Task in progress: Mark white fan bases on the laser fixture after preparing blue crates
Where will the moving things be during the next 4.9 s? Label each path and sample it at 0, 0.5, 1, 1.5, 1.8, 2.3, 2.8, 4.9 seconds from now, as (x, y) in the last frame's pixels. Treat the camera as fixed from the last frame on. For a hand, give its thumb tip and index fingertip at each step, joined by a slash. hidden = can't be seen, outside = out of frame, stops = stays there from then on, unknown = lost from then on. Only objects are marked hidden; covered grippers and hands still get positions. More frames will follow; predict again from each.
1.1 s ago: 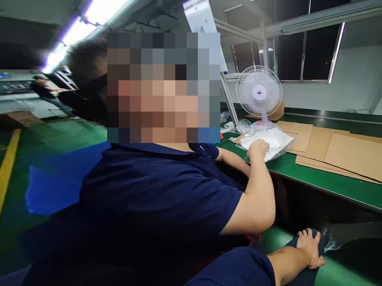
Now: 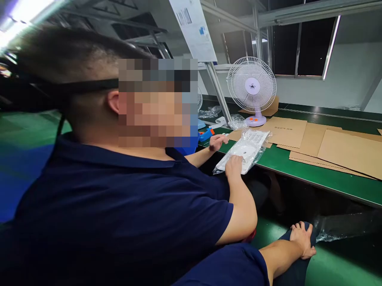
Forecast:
right hand: (231, 162)/(233, 157) (228, 149)/(231, 146) (250, 150)/(251, 149) (253, 150)/(252, 149) stops

